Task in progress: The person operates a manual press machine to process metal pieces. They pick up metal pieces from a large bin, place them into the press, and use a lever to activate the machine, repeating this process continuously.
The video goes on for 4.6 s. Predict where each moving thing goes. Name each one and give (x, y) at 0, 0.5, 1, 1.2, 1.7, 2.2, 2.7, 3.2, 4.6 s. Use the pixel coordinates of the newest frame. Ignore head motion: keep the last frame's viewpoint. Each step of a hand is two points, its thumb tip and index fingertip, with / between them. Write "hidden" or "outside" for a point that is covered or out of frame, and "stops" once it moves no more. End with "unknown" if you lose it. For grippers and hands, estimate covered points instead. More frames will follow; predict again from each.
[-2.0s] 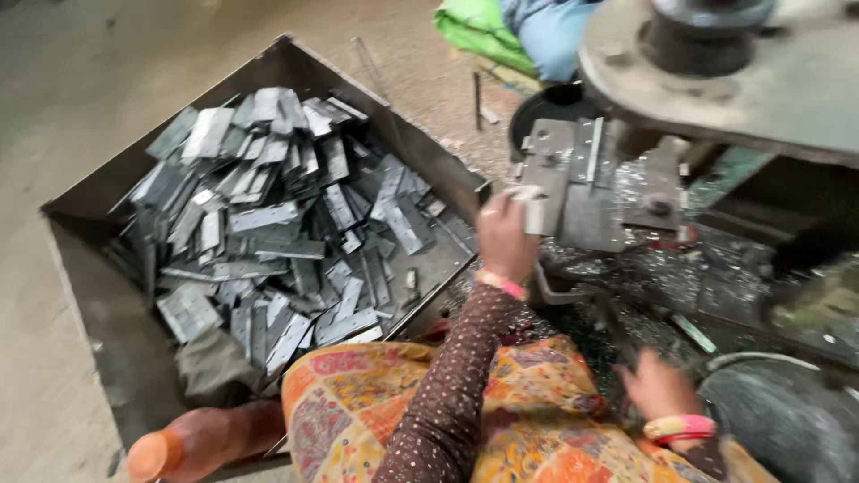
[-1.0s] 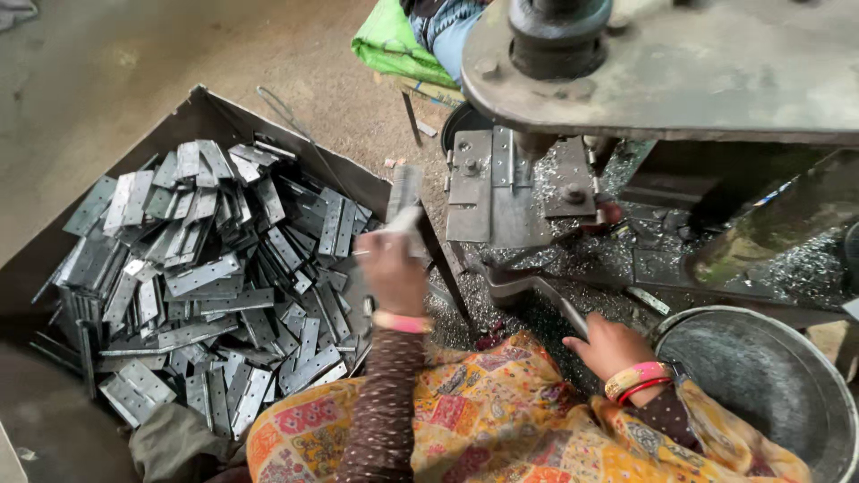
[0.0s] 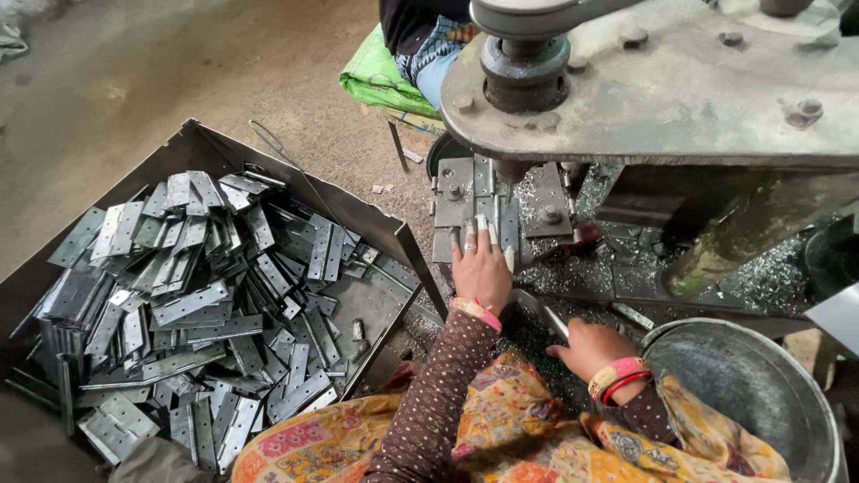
bent metal press lever: (549, 315) (552, 309) (546, 317) (548, 303) (549, 307) (552, 309) (537, 296) (540, 306) (552, 324)
steel hinge: (497, 223) (495, 215) (489, 196) (490, 184) (488, 180) (490, 176) (485, 243) (464, 221) (490, 198)
left hand: (507, 247)/(491, 234) (505, 251)/(495, 241) (499, 233)/(487, 222) (497, 229)/(493, 227) (497, 218)/(490, 223) (490, 224)/(489, 221) (498, 259)/(493, 244) (472, 241)/(441, 221) (495, 239)/(489, 225)
right hand: (551, 351)/(576, 341) (554, 344)/(580, 331) (552, 355)/(578, 341) (551, 337)/(576, 327) (549, 340)/(577, 331) (552, 328)/(582, 325) (539, 310)/(585, 268) (530, 327)/(560, 295) (559, 358)/(583, 351)

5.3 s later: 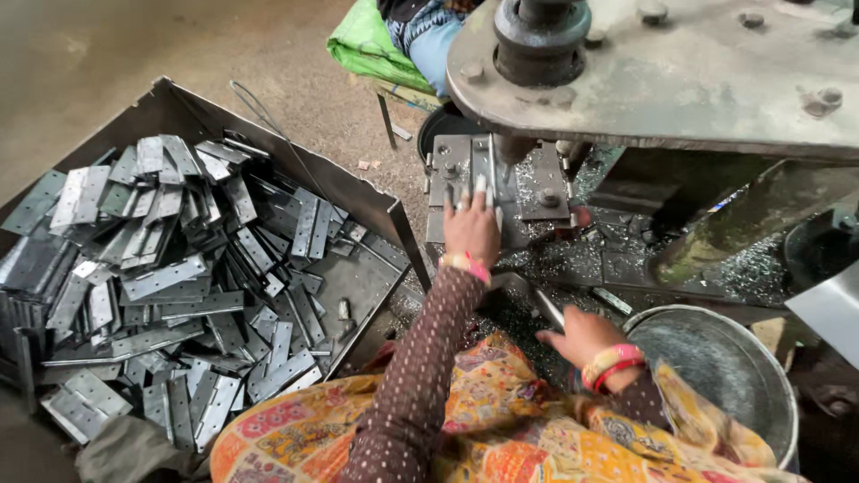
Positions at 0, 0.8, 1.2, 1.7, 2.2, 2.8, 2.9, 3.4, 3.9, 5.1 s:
bent metal press lever: (542, 303) (540, 323) (552, 320) (554, 320) (540, 310) (544, 316) stops
steel hinge: (311, 225) (311, 225) (311, 225) (325, 234) (336, 235) (497, 240) (501, 244) (495, 212) (499, 206) (493, 188)
left hand: (497, 215)/(488, 220) (490, 205)/(487, 204) (383, 231)/(365, 223) (344, 256)/(329, 244) (335, 253)/(327, 243) (498, 285)/(486, 253) (502, 283)/(491, 270) (497, 242)/(489, 234) (495, 240)/(491, 235) (494, 235)/(488, 223)
right hand: (543, 336)/(572, 328) (544, 349)/(568, 350) (561, 356)/(586, 352) (567, 358)/(595, 354) (553, 350)/(579, 344) (543, 350)/(571, 339) (543, 349)/(570, 339) (551, 348)/(573, 342) (548, 351)/(568, 349) (546, 353)/(566, 353)

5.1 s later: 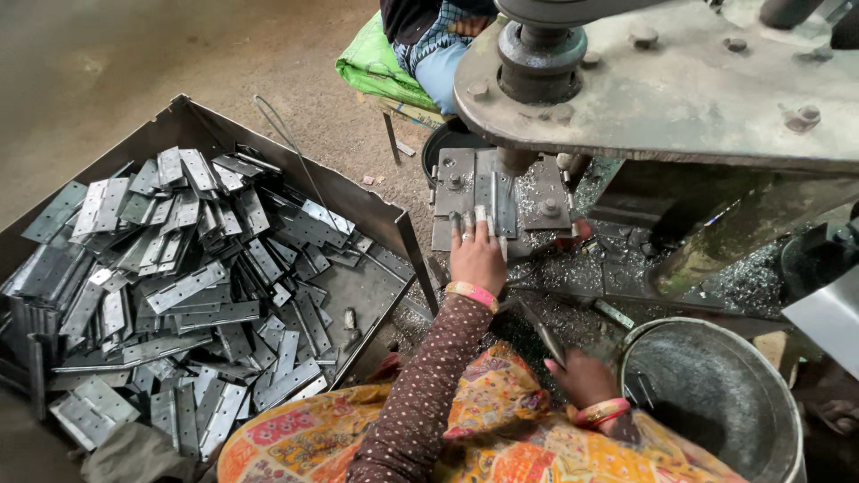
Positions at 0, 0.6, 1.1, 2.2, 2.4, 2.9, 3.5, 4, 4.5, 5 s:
bent metal press lever: (541, 330) (539, 340) (543, 333) (538, 310) (542, 317) (535, 341) (543, 338) (543, 330) (538, 327) (552, 323)
steel hinge: (494, 199) (497, 190) (495, 174) (468, 231) (473, 232) (495, 220) (496, 203) (497, 185) (491, 178) (497, 176)
left hand: (495, 245)/(490, 233) (499, 236)/(496, 233) (491, 217)/(487, 216) (493, 244)/(483, 225) (475, 264)/(455, 236) (502, 251)/(489, 238) (502, 236)/(487, 224) (504, 222)/(497, 226) (493, 221)/(487, 226) (379, 284)/(375, 270)
right hand: (546, 362)/(566, 363) (546, 363)/(566, 368) (546, 363)/(569, 363) (547, 325)/(571, 300) (541, 344)/(566, 320) (547, 365)/(566, 365) (548, 358)/(569, 357) (548, 359)/(569, 356) (542, 361)/(565, 361) (563, 357)/(592, 354)

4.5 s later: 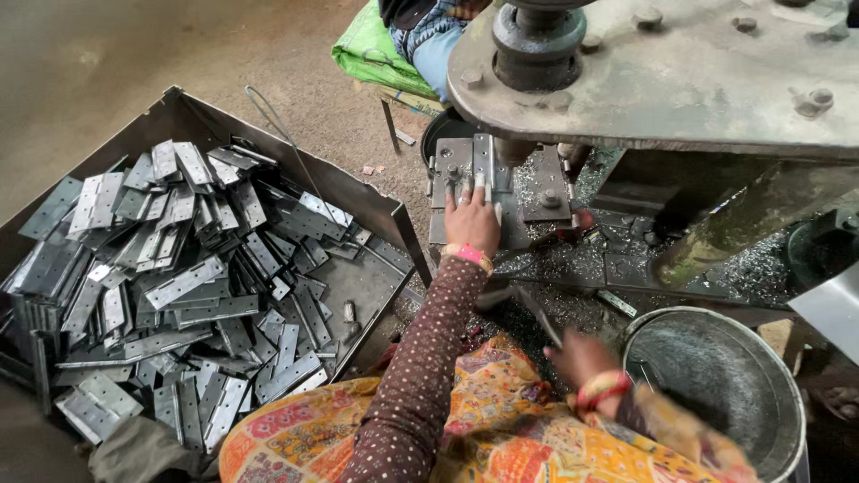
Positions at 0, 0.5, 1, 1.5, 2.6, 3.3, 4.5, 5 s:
bent metal press lever: (540, 317) (554, 313) (559, 318) (546, 319) (553, 310) (553, 306) (552, 319) (540, 305)
steel hinge: (310, 317) (310, 317) (303, 302) (456, 217) (506, 231) (504, 210) (503, 173) (498, 209)
left hand: (494, 211)/(487, 216) (380, 276)/(375, 261) (309, 302)/(304, 301) (471, 244)/(458, 218) (522, 260)/(503, 244) (511, 241)/(501, 232) (501, 213)/(498, 215) (515, 264)/(509, 256)
right hand: (545, 350)/(567, 351) (565, 346)/(594, 343) (566, 352)/(593, 348) (551, 351)/(576, 345) (554, 344)/(581, 334) (557, 340)/(582, 334) (556, 354)/(579, 348) (557, 315)/(588, 293)

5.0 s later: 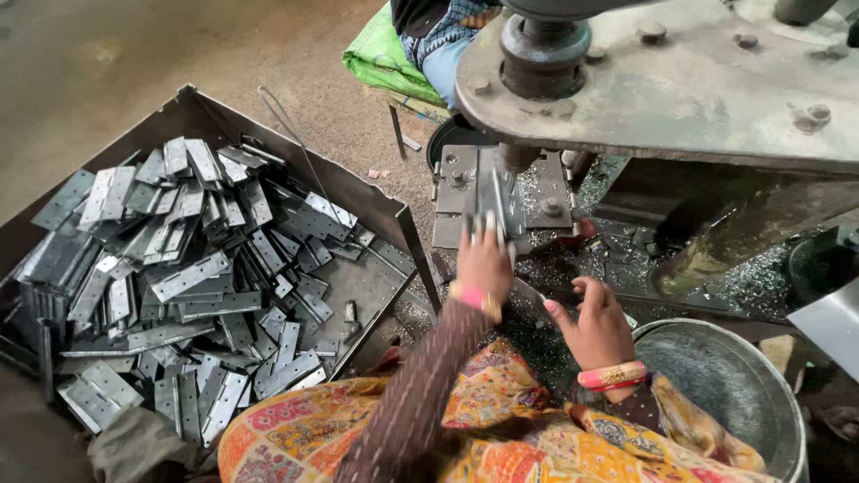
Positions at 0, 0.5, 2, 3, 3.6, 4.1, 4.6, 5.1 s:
bent metal press lever: (532, 295) (532, 295) (539, 315) (543, 304) (550, 310) (555, 312) (547, 320) (542, 315)
steel hinge: (493, 201) (494, 226) (493, 189) (495, 169) (497, 162) stops
steel hinge: (287, 345) (287, 345) (287, 345) (287, 345) (287, 345) (278, 320) (427, 236) (500, 233)
left hand: (509, 257)/(504, 249) (500, 236)/(493, 220) (491, 229)/(488, 215) (493, 214)/(491, 213) (369, 270)/(367, 255) (294, 315)/(291, 314) (416, 203)/(395, 166) (517, 270)/(488, 233)
right hand: (549, 306)/(579, 285) (548, 302)/(580, 280) (550, 349)/(567, 340) (547, 339)/(569, 329) (564, 348)/(591, 341) (566, 349)/(592, 343) (556, 359)/(581, 350) (552, 353)/(575, 343)

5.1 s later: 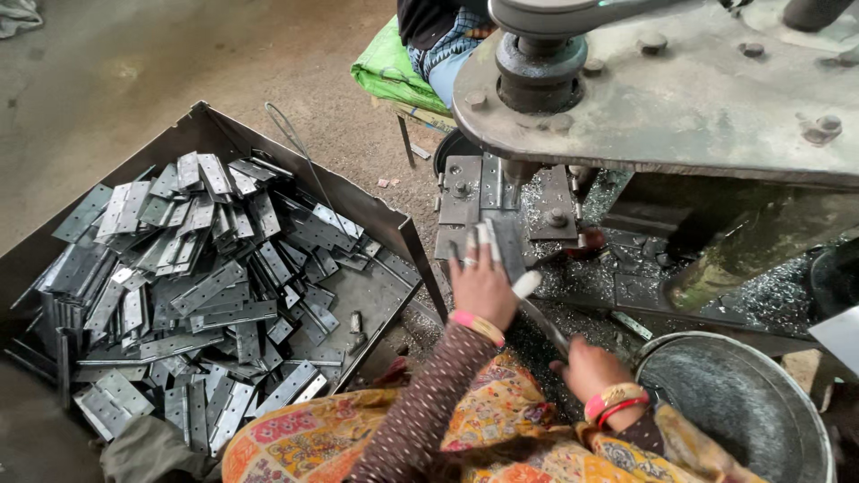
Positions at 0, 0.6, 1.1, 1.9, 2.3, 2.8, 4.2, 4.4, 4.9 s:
bent metal press lever: (545, 327) (551, 331) (553, 337) (551, 319) (552, 336) (548, 337) (542, 308) (545, 309) (543, 317)
steel hinge: (501, 246) (503, 228) (503, 216) (502, 216) (502, 199) (498, 189) (505, 243) (470, 235) (490, 235)
left hand: (518, 282)/(490, 245) (514, 253)/(500, 245) (509, 257)/(500, 253) (508, 255)/(501, 256) (504, 236)/(496, 228) (509, 230)/(503, 229) (513, 246)/(502, 235) (506, 238)/(500, 224) (495, 269)/(478, 237)
right hand: (555, 366)/(578, 356) (560, 365)/(582, 355) (555, 373)/(576, 370) (555, 351)/(578, 344) (558, 363)/(576, 358) (558, 367)/(578, 368) (552, 320)/(582, 292) (550, 324)/(577, 297) (545, 353)/(572, 337)

